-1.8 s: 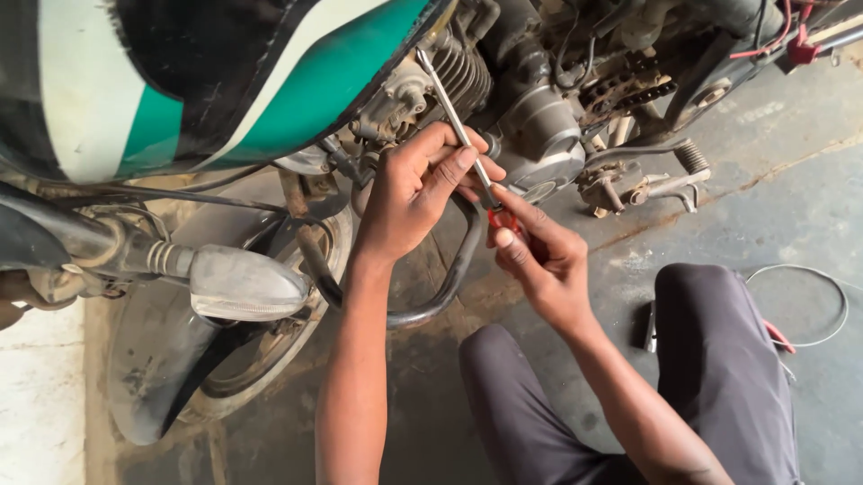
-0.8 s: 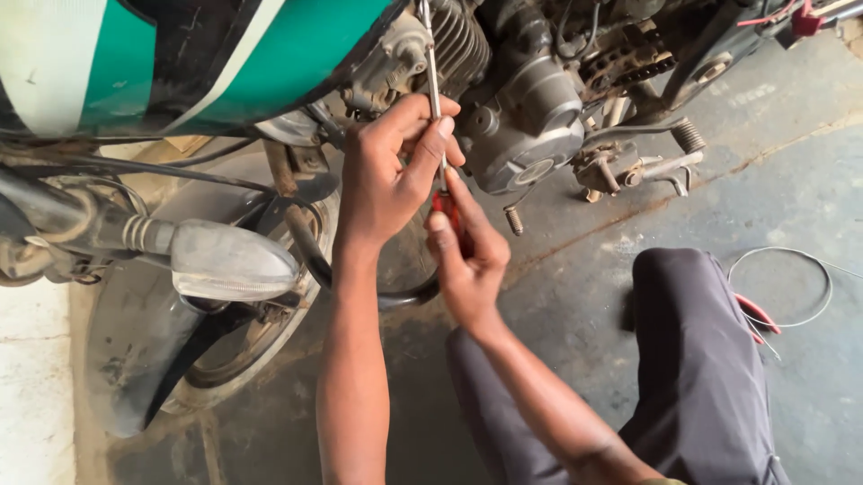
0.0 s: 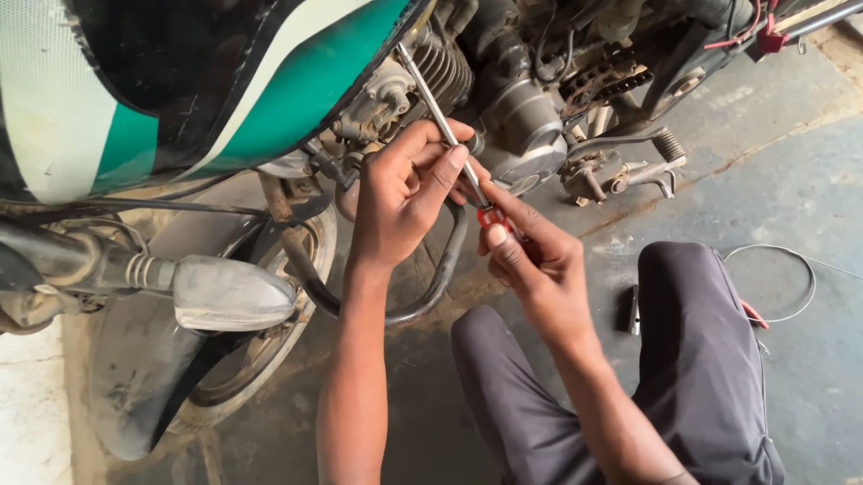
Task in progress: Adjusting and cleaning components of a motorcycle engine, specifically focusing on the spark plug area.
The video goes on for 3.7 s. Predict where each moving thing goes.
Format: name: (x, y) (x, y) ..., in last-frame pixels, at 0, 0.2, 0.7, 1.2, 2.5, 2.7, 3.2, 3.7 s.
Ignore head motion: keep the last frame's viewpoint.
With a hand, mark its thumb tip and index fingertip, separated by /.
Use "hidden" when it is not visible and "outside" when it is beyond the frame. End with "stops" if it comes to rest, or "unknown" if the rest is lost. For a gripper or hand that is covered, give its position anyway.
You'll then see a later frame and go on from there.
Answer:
red-handled screwdriver: (464, 164) (453, 165) (442, 176) (438, 173) (424, 167) (420, 166) (690, 225) (788, 344)
left hand: (461, 153)/(470, 138) (453, 154)/(464, 142) (443, 161)/(451, 153) (441, 160)/(448, 151) (437, 164)/(440, 150) (435, 166)/(440, 154) (422, 159)/(423, 147) (371, 134)/(369, 134)
right hand: (491, 237)/(485, 190) (476, 242)/(478, 197) (461, 245)/(464, 202) (457, 246)/(458, 202) (441, 238)/(441, 198) (425, 239)/(430, 187) (701, 262)/(709, 233) (779, 322)/(808, 313)

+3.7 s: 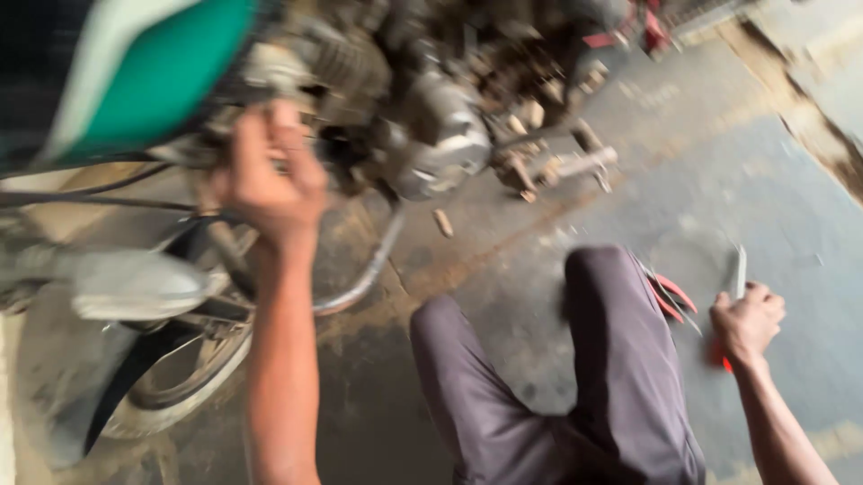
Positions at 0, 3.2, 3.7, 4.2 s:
spark plug: hidden (639, 284) (535, 200) hidden
right hand: (723, 290)/(749, 279) (640, 306)/(645, 292) (543, 198)/(546, 176) (291, 66)/(284, 27)

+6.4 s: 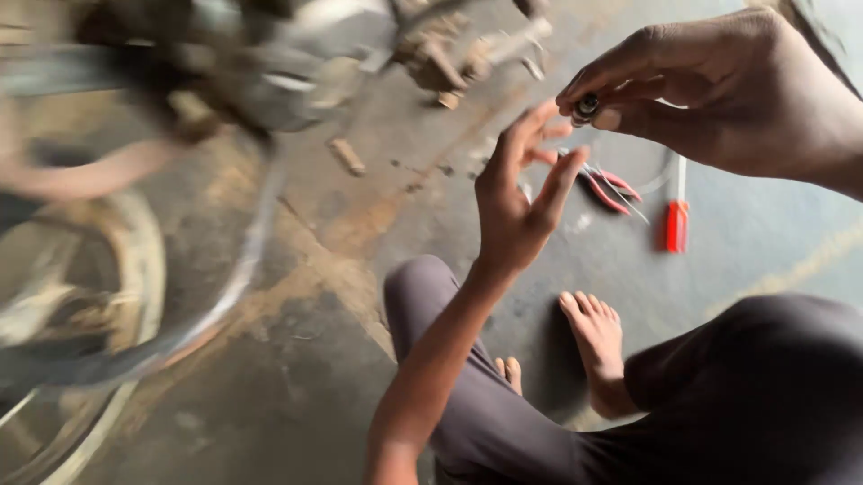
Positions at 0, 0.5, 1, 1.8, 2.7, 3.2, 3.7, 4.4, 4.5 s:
spark plug: (584, 109) (605, 121) (535, 110) (563, 122) (577, 121) (586, 123) stops
thin looped steel cable: (634, 172) (634, 172) (599, 151) (610, 114) (673, 202) (639, 199) (629, 197) (617, 195) (594, 192)
left hand: (570, 153)/(544, 108) (610, 144)/(607, 106) (551, 124)/(549, 97) (571, 132)/(575, 102) (583, 136)/(588, 92) (590, 135)/(594, 96) (592, 138)/(600, 108) (584, 132)/(590, 108) (579, 134)/(588, 109)
right hand: (602, 117)/(578, 91) (671, 107)/(658, 92) (675, 132)/(680, 130) (636, 146)/(631, 142) (633, 123)/(623, 110) (629, 137)/(620, 115) (644, 141)/(628, 119) (627, 131)/(614, 119) (626, 133)/(609, 122)

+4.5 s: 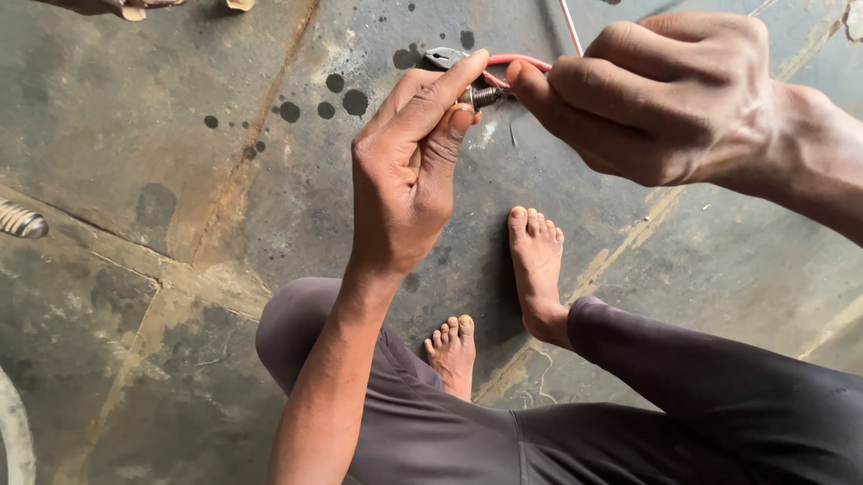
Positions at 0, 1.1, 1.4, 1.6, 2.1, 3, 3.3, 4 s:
spark plug: (476, 97) (471, 91) (491, 96) (479, 90) (477, 123) (458, 127) (492, 135) (503, 126)
thin looped steel cable: (514, 129) (523, 157) (624, 222) (519, 148) (514, 190) (510, 204) (552, 172) (710, 51)
left hand: (469, 112)/(476, 65) (475, 105)/(482, 61) (478, 100)/(494, 54) (472, 102)/(480, 43) (481, 134)/(488, 81) (449, 138)/(461, 86) (480, 132)/(501, 74) (507, 144)/(500, 107)
right hand: (539, 86)/(512, 81) (528, 94)/(508, 82) (527, 101)/(513, 95) (533, 97)/(510, 78) (526, 110)/(508, 92) (515, 130)/(489, 109) (530, 169)/(494, 135) (578, 122)/(561, 79)

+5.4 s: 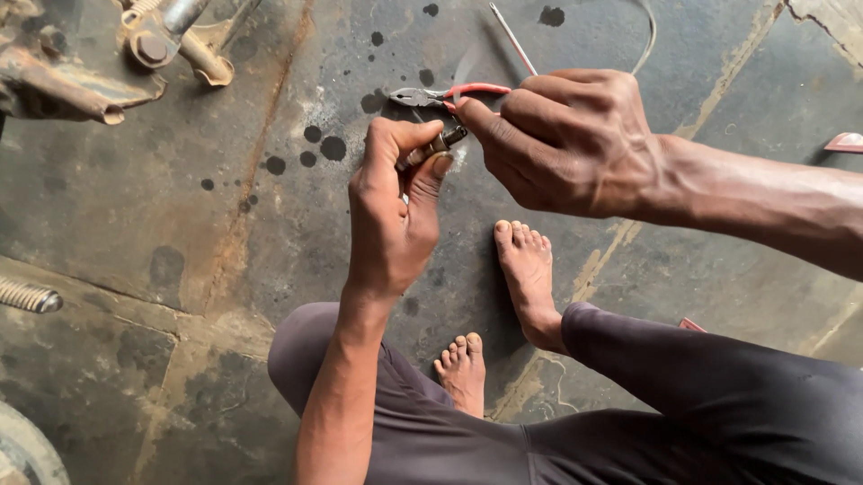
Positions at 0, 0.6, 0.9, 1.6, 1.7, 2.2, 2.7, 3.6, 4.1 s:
spark plug: (434, 145) (425, 147) (368, 112) (419, 128) (418, 126) (416, 136) (399, 125) (391, 135) (371, 129)
thin looped steel cable: (645, 47) (495, 297) (518, 235) (595, 22) (556, 29) (603, 50) (585, 48) (555, 44) (605, 64)
left hand: (446, 150)/(432, 129) (433, 152)/(421, 138) (381, 120)/(365, 107) (419, 148)/(415, 132) (415, 142)/(418, 130) (403, 146)/(418, 142) (392, 131)/(405, 141) (377, 144)/(392, 152) (369, 147)/(382, 131)
right hand: (491, 129)/(468, 104) (476, 136)/(461, 121) (492, 167)/(479, 156) (471, 110)/(442, 87) (466, 113)/(441, 87) (465, 113)/(453, 98) (438, 118)/(431, 98) (430, 108)/(445, 103) (447, 112)/(436, 83)

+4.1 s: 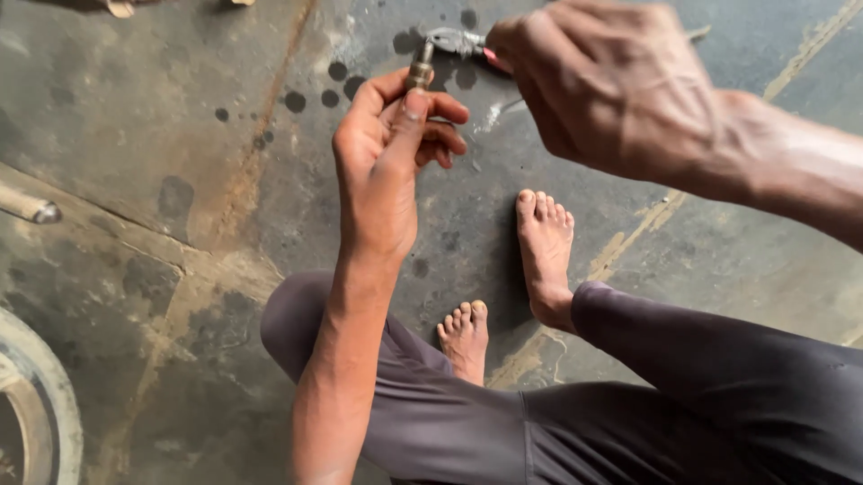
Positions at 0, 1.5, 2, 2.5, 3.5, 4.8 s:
spark plug: (419, 77) (456, 129) hidden hidden (407, 112) (427, 114)
thin looped steel cable: (694, 35) (695, 18) (572, 38) (552, 24) (659, 16) (629, 38)
left hand: (415, 95)/(429, 80) (441, 159)/(474, 163) (512, 440)/(540, 426) unknown
right hand: (506, 68)/(501, 33) (536, 28)/(551, 39) (521, 190)/(522, 190) (523, 193)/(515, 184) (479, 65)/(497, 64) (492, 90)/(499, 83)

